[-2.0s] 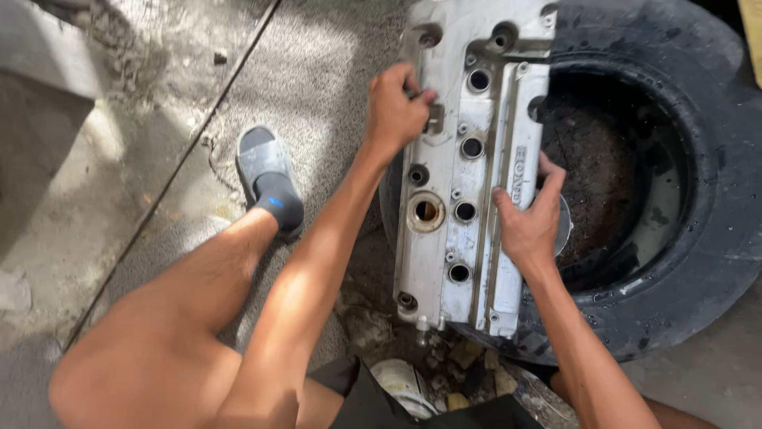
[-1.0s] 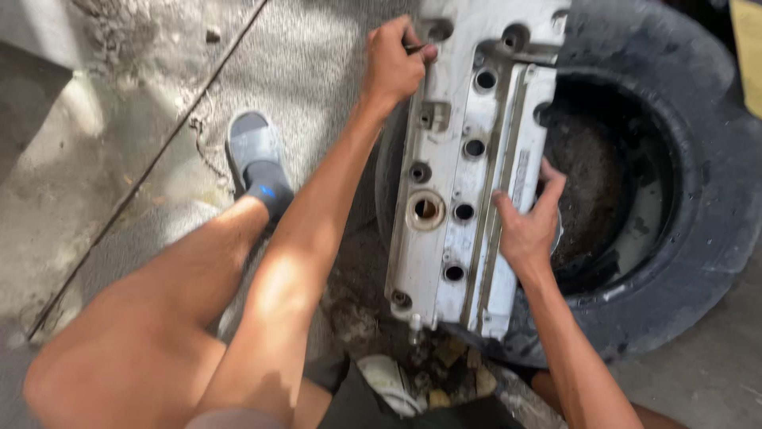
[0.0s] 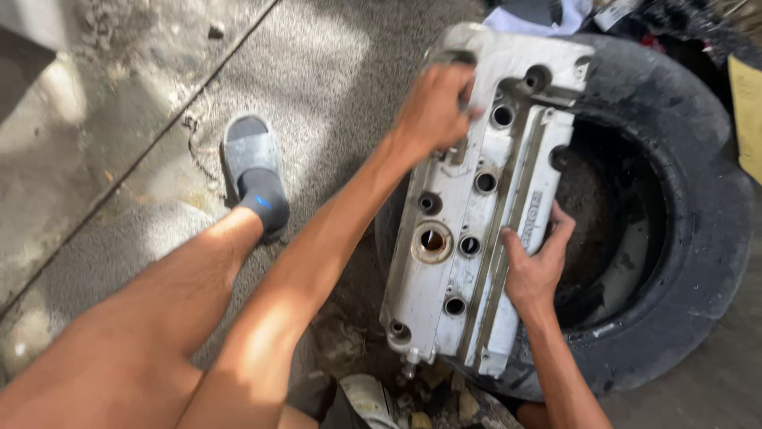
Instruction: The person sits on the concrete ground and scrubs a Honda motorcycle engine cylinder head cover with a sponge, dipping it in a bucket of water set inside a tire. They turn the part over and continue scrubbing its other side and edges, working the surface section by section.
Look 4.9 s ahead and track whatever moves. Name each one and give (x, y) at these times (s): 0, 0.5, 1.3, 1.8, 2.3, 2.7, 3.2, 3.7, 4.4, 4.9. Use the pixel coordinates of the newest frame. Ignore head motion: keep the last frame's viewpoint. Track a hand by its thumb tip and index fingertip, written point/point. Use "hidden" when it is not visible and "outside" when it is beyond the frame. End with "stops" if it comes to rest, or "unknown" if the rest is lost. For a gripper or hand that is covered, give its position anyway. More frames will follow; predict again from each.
silver Honda cylinder head cover: (486, 197) (481, 197) (478, 196) (475, 195) (471, 193) (472, 193) (470, 190) (468, 190) (465, 195) (465, 198)
small olive scrubbing sponge: (463, 105) (461, 131) (456, 130) (453, 130) (427, 215) (439, 208) (435, 175) (397, 291) (391, 322) (392, 327)
left hand: (478, 106)/(463, 96) (483, 136)/(460, 129) (489, 77)/(465, 72) (469, 134)/(448, 130) (442, 215)/(420, 216) (458, 206)/(432, 204) (452, 190)/(433, 188) (420, 295)/(394, 296) (418, 320)/(392, 323) (424, 324)/(395, 327)
right hand: (509, 228)/(551, 200) (503, 231)/(545, 205) (498, 230)/(542, 202) (496, 227)/(540, 199) (490, 228)/(536, 203) (489, 224)/(539, 198) (488, 225)/(534, 200) (488, 216)/(534, 195) stops

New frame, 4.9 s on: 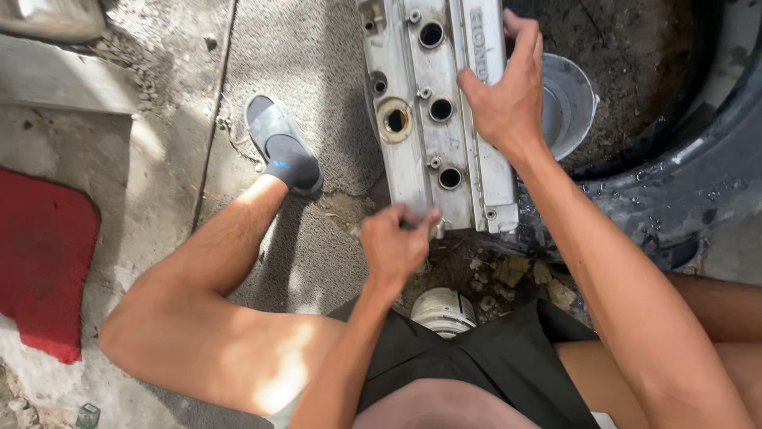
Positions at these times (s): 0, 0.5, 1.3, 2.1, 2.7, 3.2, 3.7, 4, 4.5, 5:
small olive scrubbing sponge: (410, 223) (416, 233) (394, 192) (393, 207) (397, 213) (387, 220) (392, 219) (416, 219) (399, 191) (378, 106)
left hand: (438, 209)/(416, 223) (433, 227)/(414, 226) (415, 190)/(392, 202) (414, 201)/(392, 211) (417, 212)/(397, 213) (414, 224)/(387, 210) (395, 222)/(381, 221) (421, 212)/(396, 221) (415, 186)/(392, 198) (394, 105)/(371, 116)
right hand: (465, 71)/(509, 19) (457, 71)/(499, 21) (447, 72)/(495, 21) (443, 78)/(489, 27) (439, 76)/(487, 27) stops

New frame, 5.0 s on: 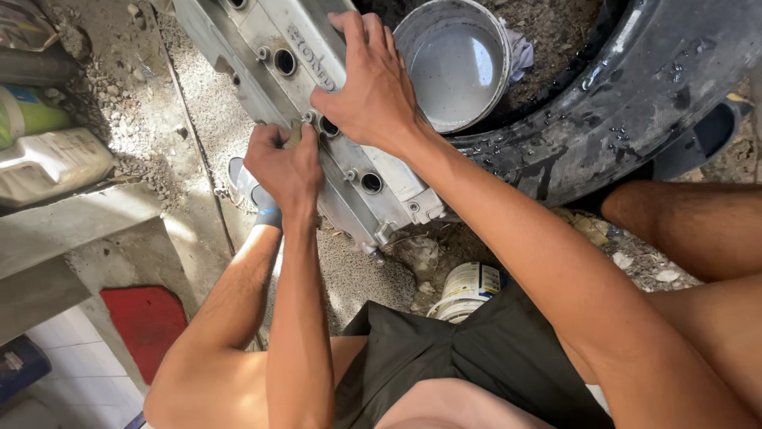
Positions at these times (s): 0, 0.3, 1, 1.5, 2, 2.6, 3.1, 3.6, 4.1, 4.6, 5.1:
silver Honda cylinder head cover: (300, 80) (297, 79) (296, 76) (296, 74) (288, 89) (282, 87) (307, 71) (308, 72) (303, 73) (303, 74) (301, 85)
small olive scrubbing sponge: (293, 136) (329, 185) (276, 134) (183, 6) (221, 77) (213, 109) (222, 16) (235, 7) (279, 84) (224, 12) (294, 116)
left hand: (306, 128)/(292, 148) (339, 176)/(313, 191) (291, 118)/(281, 134) (194, 1)/(185, 26) (225, 76)/(219, 92) (198, 103)/(194, 97) (204, 3)/(186, 1) (204, 18)/(219, 11) (251, 89)/(273, 71) (222, 31)/(238, 17) (304, 162)/(314, 136)
right hand: (319, 89)/(336, 15) (321, 96)/(338, 23) (319, 97)/(339, 25) (317, 101)/(339, 31) (307, 118)/(316, 50) (314, 115)/(308, 53) (349, 102)/(336, 50) (341, 102)/(336, 54) (332, 104)/(327, 56) stops

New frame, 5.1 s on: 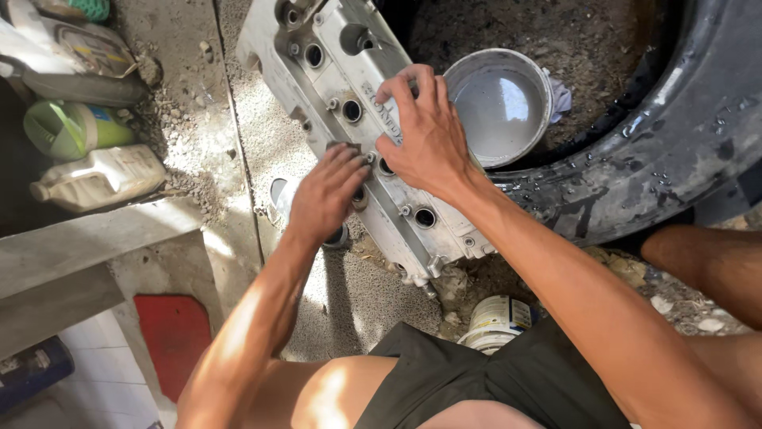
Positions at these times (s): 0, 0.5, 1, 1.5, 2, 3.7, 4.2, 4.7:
silver Honda cylinder head cover: (360, 122) (360, 118) (357, 123) (357, 115) (358, 125) (365, 131) (381, 142) (379, 140)
small olive scrubbing sponge: (345, 148) hidden hidden hidden hidden (374, 228) (409, 259) (411, 250)
left hand: (350, 189)/(362, 166) (362, 189)/(372, 176) (339, 169)/(350, 151) (350, 182)/(360, 168) (342, 178)/(348, 161) (407, 266)/(411, 240) (437, 284)/(437, 253) (408, 270)/(407, 259)
right hand: (388, 138)/(386, 99) (389, 138)/(386, 98) (384, 136)/(382, 96) (384, 140)/(381, 100) (380, 138)/(380, 99) (390, 127)/(393, 88) (396, 122)/(402, 83) (400, 123)/(403, 77)

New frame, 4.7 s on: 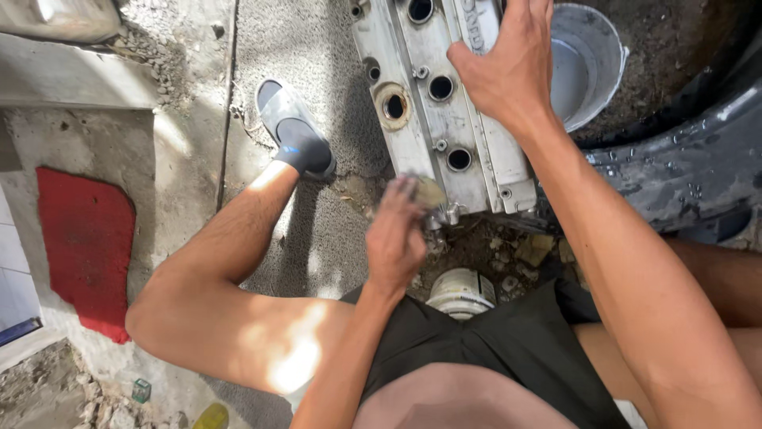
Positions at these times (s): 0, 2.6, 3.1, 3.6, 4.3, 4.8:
small olive scrubbing sponge: (424, 192) (431, 208) (431, 191) (408, 148) (399, 105) (409, 137)
left hand: (412, 212)/(418, 200) (439, 197)/(423, 212) (438, 188)/(423, 203) (420, 149)/(410, 164) (406, 136)/(414, 115) (423, 164)/(418, 152)
right hand: (464, 47)/outside (477, 48)/outside (489, 38)/outside stops

